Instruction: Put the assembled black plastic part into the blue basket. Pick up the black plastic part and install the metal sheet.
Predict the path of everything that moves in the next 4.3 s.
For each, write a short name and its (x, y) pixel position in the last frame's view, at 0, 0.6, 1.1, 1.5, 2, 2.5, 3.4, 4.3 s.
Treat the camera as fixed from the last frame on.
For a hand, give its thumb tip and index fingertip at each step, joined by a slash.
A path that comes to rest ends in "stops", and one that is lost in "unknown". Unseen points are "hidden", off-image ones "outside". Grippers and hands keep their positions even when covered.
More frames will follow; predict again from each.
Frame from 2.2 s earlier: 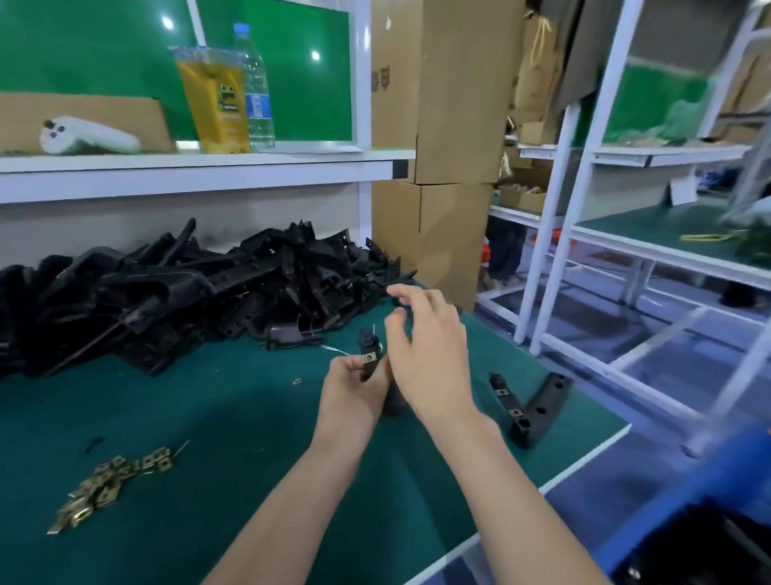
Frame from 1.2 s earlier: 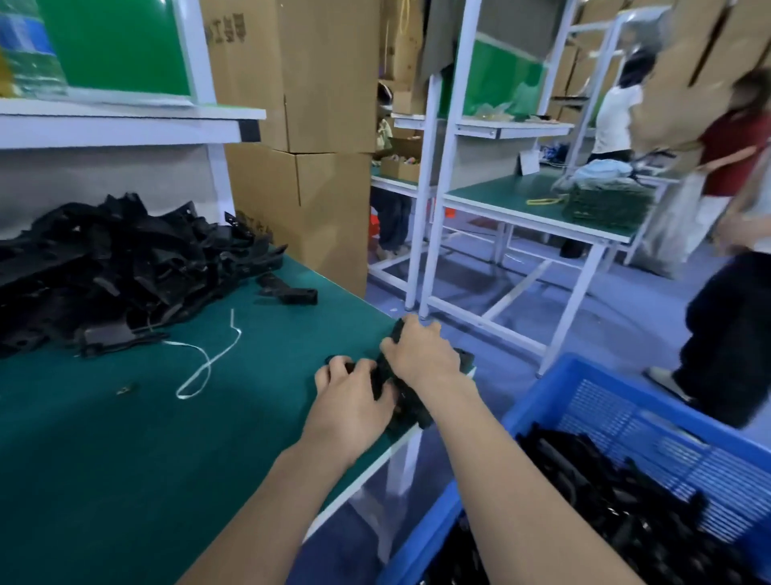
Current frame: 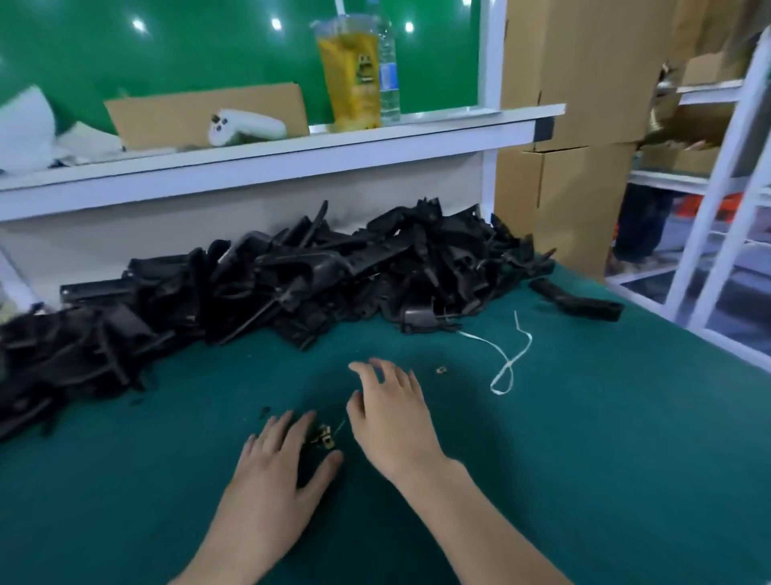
black plastic bracket: hidden hidden (449, 270) (466, 283) (311, 348) (307, 361) (348, 369) (373, 361)
left hand: (335, 445)/(311, 399) (337, 427)/(346, 420) (330, 435)/(344, 412) (328, 420)/(338, 404) (256, 383)/(274, 371) (268, 379)/(284, 371) (274, 383)/(268, 365) (262, 379)/(271, 363)
right hand: (353, 392)/(353, 358) (428, 321)/(443, 289) (456, 286)/(462, 277) (494, 300)/(494, 290) (359, 393)/(355, 386) (342, 418)/(312, 368) (350, 397)/(359, 364) (372, 384)/(378, 351)

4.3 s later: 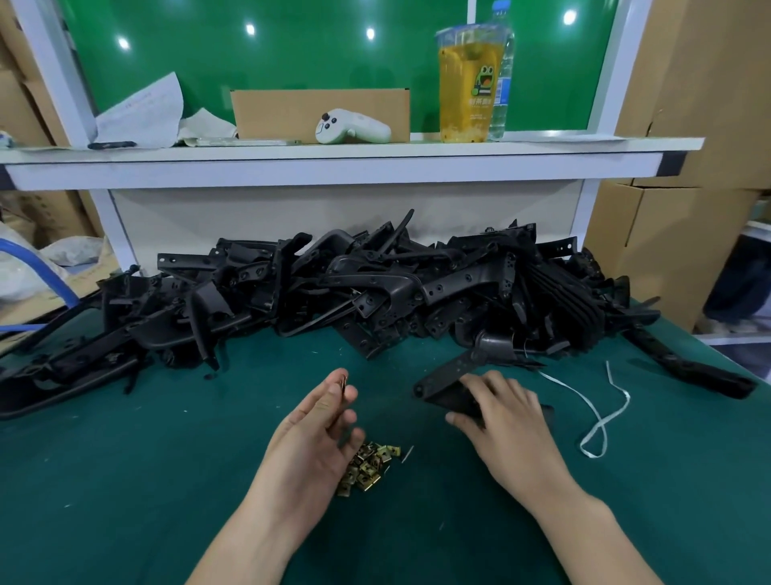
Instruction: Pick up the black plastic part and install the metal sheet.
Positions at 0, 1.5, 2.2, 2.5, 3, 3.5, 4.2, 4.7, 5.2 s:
black plastic bracket: (448, 388) (444, 401) (424, 405) (406, 408) stops
brass metal clip: (342, 384) (328, 380) (366, 394) (373, 398) (378, 401) (378, 402) (381, 401) (387, 407) (383, 410)
left hand: (342, 388)/(354, 373) (321, 388)/(333, 373) (360, 396)/(365, 382) (362, 395)/(376, 386) (367, 396)/(379, 382) (371, 398)/(382, 388) (392, 416)/(379, 381) (393, 420)/(387, 391) (400, 423)/(379, 407)
right hand: (445, 414)/(455, 379) (436, 421)/(448, 387) (420, 430)/(426, 387) (405, 438)/(409, 395) stops

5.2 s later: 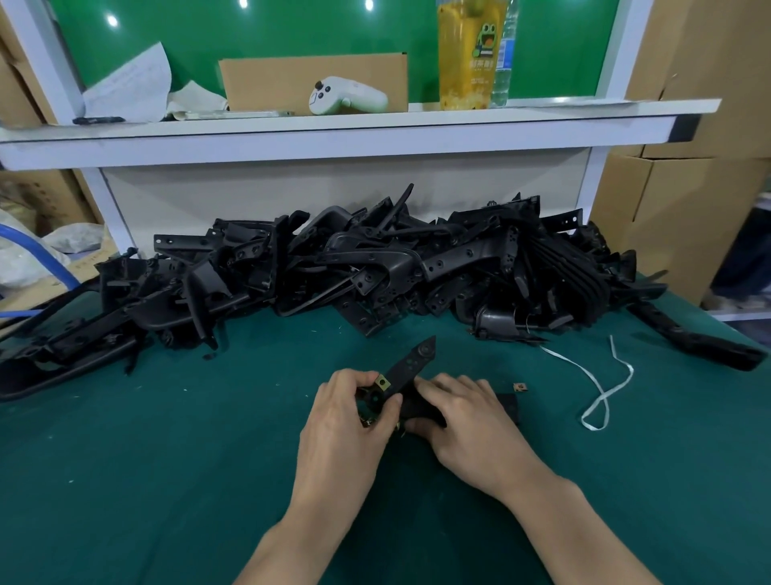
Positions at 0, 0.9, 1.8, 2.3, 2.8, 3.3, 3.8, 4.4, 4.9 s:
black plastic bracket: (407, 381) (428, 378) stops
brass metal clip: (383, 384) (405, 374) (406, 364) (409, 360) (410, 360) (408, 362) stops
left hand: (400, 396)/(379, 381) (394, 449)/(375, 387) (343, 374)/(369, 390) (339, 365)/(356, 372) (349, 381)/(364, 366) (337, 368)/(362, 371) (349, 370)/(366, 381) (350, 373)/(367, 357) (343, 363)/(353, 353)
right hand: (404, 416)/(406, 372) (419, 401)/(429, 366) (419, 394)/(430, 358) (422, 391)/(432, 359) (423, 390)/(433, 358) (423, 392)/(431, 358) (422, 392)/(431, 357) (422, 392)/(430, 360) (420, 394)/(428, 363)

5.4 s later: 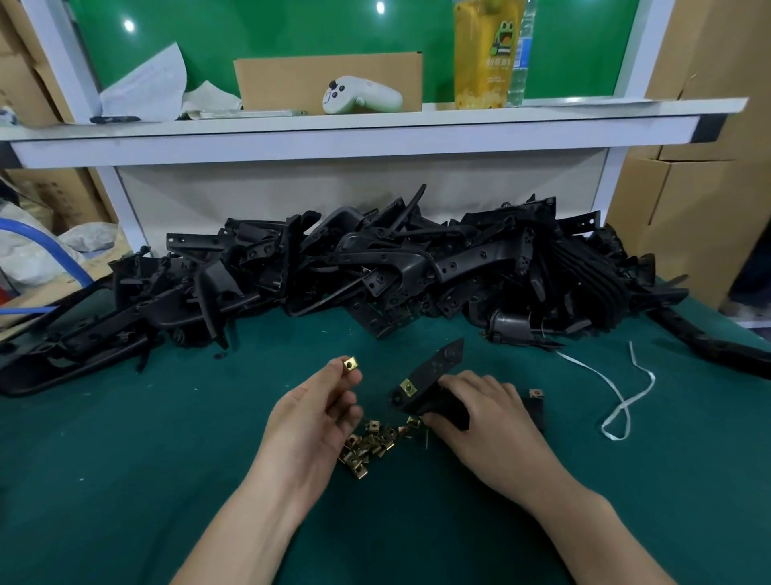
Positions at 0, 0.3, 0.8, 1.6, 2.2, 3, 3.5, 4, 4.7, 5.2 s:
black plastic bracket: (431, 388) (422, 399) (412, 392) (411, 391) (408, 393) (408, 392) (420, 368) (478, 382) (569, 387) hidden
brass metal clip: (407, 387) (396, 410) (391, 417) (385, 417) (380, 417) (383, 417) (391, 373) (409, 375) (498, 379) hidden
brass metal clip: (349, 363) (366, 369) (401, 377) (396, 383) (399, 384) (408, 387) (434, 359) (475, 368) (576, 377) hidden
left hand: (342, 360)/(357, 366) (351, 368)/(368, 360) (391, 370)/(407, 360) (394, 380)/(399, 367) (416, 401)/(401, 371) (424, 404)/(406, 398) (433, 383)/(411, 344) (465, 411)/(427, 363) (565, 422)/(515, 382) outside
right hand: (422, 412)/(429, 378) (416, 419)/(408, 394) (409, 423)/(403, 405) (403, 422)/(394, 405) (410, 422)/(405, 414) (411, 424)/(406, 417) (422, 389)/(409, 406) (457, 385)/(441, 391) (571, 391)/(551, 373) unknown

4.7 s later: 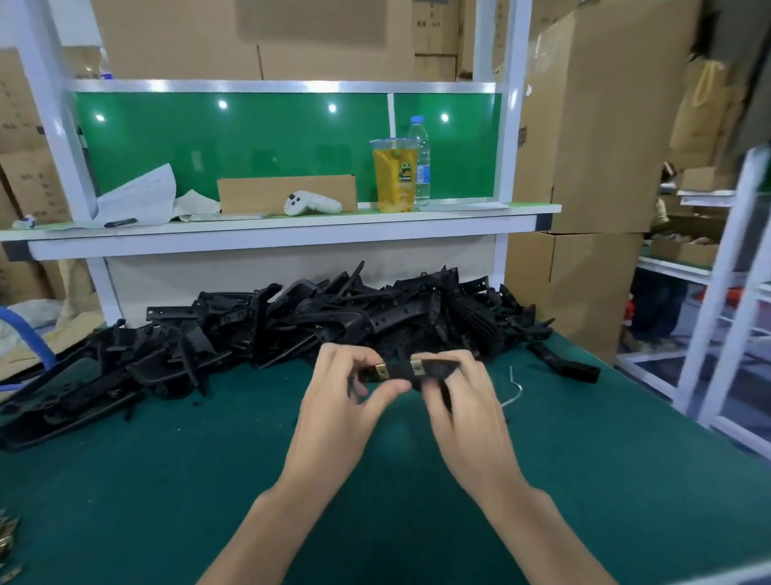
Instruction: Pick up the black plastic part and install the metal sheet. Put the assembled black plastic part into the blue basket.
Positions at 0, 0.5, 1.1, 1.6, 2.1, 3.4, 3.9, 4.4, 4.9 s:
black plastic bracket: (412, 370) outside hidden hidden hidden hidden hidden hidden hidden
black plastic bracket: (337, 321) (337, 321) (337, 321) (337, 321) (337, 321) (339, 317) (326, 313) (377, 368) (406, 375)
handful of brass metal clips: (6, 537) (6, 537) (6, 537) outside (35, 516) (323, 437) (311, 441) stops
left hand: (408, 386)/(384, 368) (686, 488)/(697, 449) (109, 499)/(76, 485) (51, 513)/outside (83, 487)/(13, 499) (328, 431)/(333, 421) (303, 429)/(303, 417) (288, 404)/(269, 428) (322, 412)/(313, 424)
right hand: (422, 377)/(413, 370) outside (289, 421)/(299, 399) (304, 435)/(329, 415) (288, 444)/(315, 418) (350, 331)/(361, 310) (332, 326)/(345, 325) (365, 364)/(364, 372) (392, 374)/(376, 380)

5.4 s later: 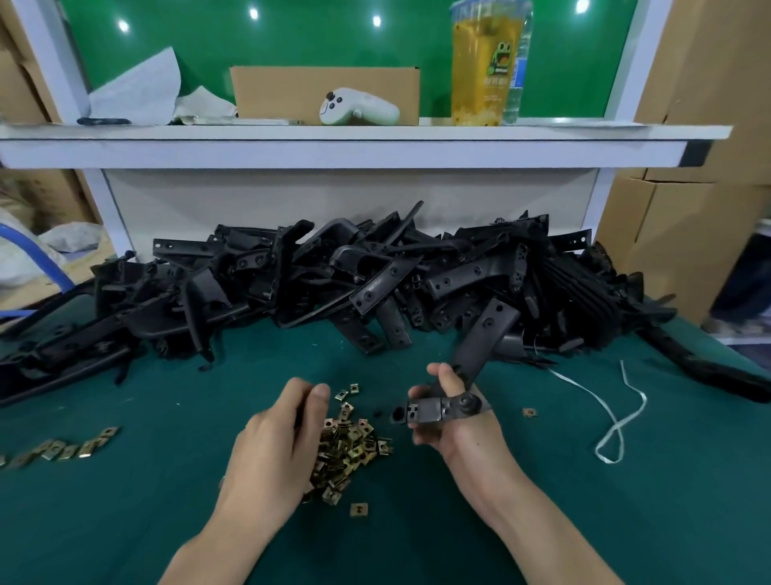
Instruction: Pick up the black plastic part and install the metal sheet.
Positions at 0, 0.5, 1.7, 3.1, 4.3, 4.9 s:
black plastic bracket: (464, 372) (469, 376) (429, 403) (457, 395) stops
brass metal clip: hidden (323, 379) (353, 394) (339, 388) (386, 408) (379, 409)
left hand: (323, 395)/(318, 420) (310, 380)/(335, 378) (352, 396)/(359, 402) (334, 399)/(338, 385) (376, 409)/(390, 416) (384, 425)/(380, 405)
right hand: (436, 366)/(420, 369) (440, 372)/(435, 354) (376, 395)/(370, 397) (413, 387)/(407, 361) (419, 376)/(413, 354) (416, 380)/(411, 359)

